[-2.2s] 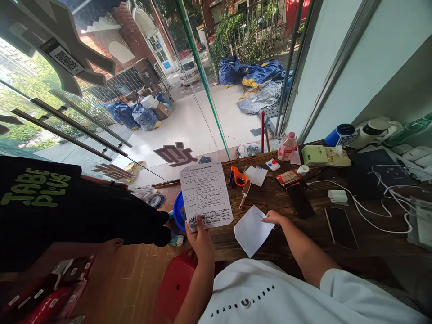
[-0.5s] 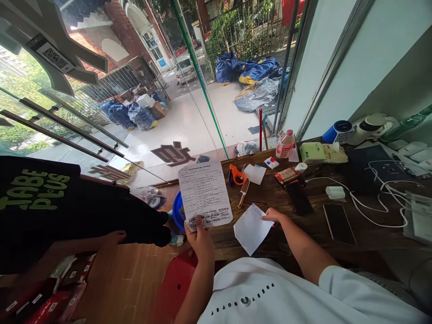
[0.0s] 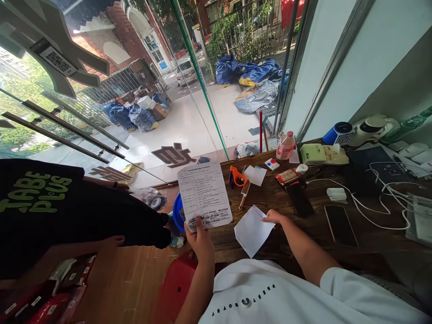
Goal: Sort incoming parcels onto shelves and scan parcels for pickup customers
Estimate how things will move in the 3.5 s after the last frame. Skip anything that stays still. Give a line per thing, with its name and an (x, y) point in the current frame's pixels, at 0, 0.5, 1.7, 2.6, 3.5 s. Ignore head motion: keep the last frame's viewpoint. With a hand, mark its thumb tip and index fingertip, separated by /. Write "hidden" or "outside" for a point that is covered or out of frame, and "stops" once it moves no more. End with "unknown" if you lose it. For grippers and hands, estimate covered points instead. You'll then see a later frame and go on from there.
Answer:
printed paper form: (205, 194) (200, 197) (193, 208) (205, 209) (216, 217)
plain white paper sheet: (253, 230) (252, 226) (246, 220) (256, 218) (237, 211)
left hand: (199, 217)/(193, 214) (194, 220)/(189, 216) (192, 232)/(183, 227) (199, 227)/(193, 225) (210, 224)/(208, 222)
right hand: (261, 220)/(268, 222) (259, 221)/(262, 219) (261, 200)/(255, 200) (265, 201)/(260, 203) (241, 198)/(240, 198)

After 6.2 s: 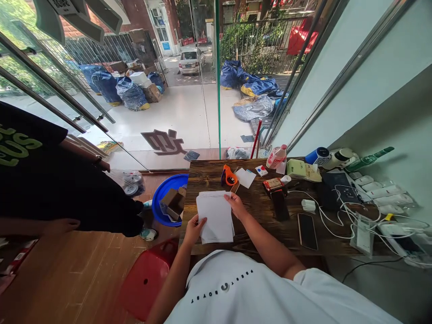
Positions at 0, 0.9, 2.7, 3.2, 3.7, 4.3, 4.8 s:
printed paper form: hidden hidden (196, 215) (210, 220) (201, 209) (222, 173) (222, 173)
left hand: (206, 219)/(207, 217) (200, 220)/(200, 218) (179, 227)/(171, 215) (202, 224)/(199, 221) (195, 214)/(194, 209) (212, 189)/(211, 191) (211, 233)/(204, 237)
right hand: (225, 196)/(223, 197) (221, 206)/(222, 204) (224, 210)/(225, 212) (225, 208)/(224, 211) (229, 181)/(227, 180) (226, 188)/(223, 181) (292, 226)/(290, 232)

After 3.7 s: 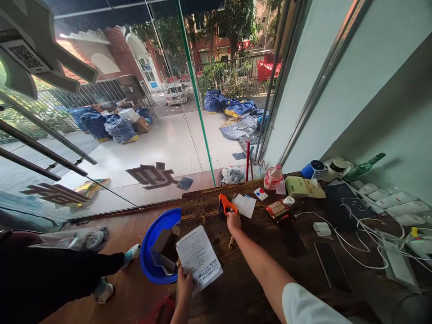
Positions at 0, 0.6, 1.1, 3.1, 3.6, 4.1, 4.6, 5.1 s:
printed paper form: (199, 258) (218, 204) stops
orange tape dispenser: (227, 206) (221, 213) stops
smartphone: (332, 266) (332, 266) (332, 266) (302, 285) (300, 287) (307, 290) (312, 293) (299, 286)
left hand: (190, 273)/(189, 264) (209, 231)/(208, 233) (214, 306)/(206, 311) unknown
right hand: (227, 216)/(224, 215) (225, 226)/(220, 218) (315, 271)/(314, 279) outside/(376, 316) outside/(374, 319) (413, 307)/(376, 297) (400, 302)/(374, 285) outside/(380, 323)

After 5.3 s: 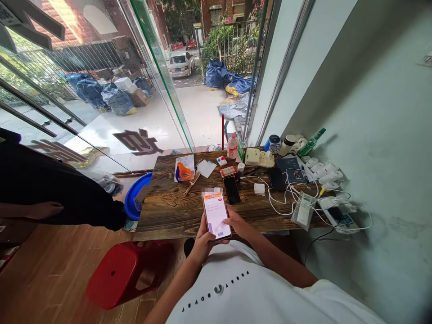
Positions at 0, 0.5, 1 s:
left hand: (215, 238)/(207, 208) (214, 224)/(205, 209) (216, 239)/(206, 211)
right hand: (223, 221)/(215, 208) (221, 230)/(214, 210) (222, 211)/(216, 212)

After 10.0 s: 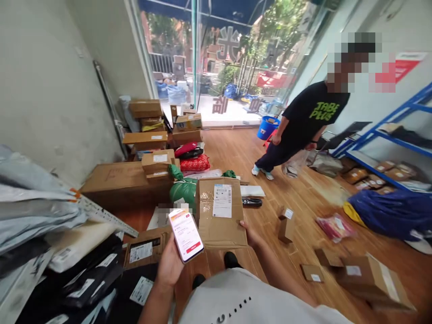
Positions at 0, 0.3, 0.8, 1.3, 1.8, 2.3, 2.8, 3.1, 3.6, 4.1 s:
smartphone: (186, 233) (223, 227) (286, 213) (317, 216) (313, 210) (309, 210) (308, 205) stops
flat cardboard parcel with white label: (221, 212) (244, 211) (288, 207) (311, 215) (311, 220) (300, 217) (297, 215) (295, 213) stops
left hand: (173, 235)/(179, 222) (214, 222)/(218, 213) (278, 206)/(275, 201) (308, 207)/(303, 201) (307, 202)/(302, 194) (306, 198)/(298, 195) (306, 197)/(296, 192) (307, 197)/(297, 191) (312, 199)/(292, 191) (315, 199)/(295, 191)
right hand: (240, 221)/(229, 218) (275, 223)/(259, 218) (334, 219)/(312, 213) (369, 228)/(340, 220) (386, 240)/(353, 224) (367, 237)/(342, 221) (353, 230)/(330, 220) (351, 226)/(326, 215) stops

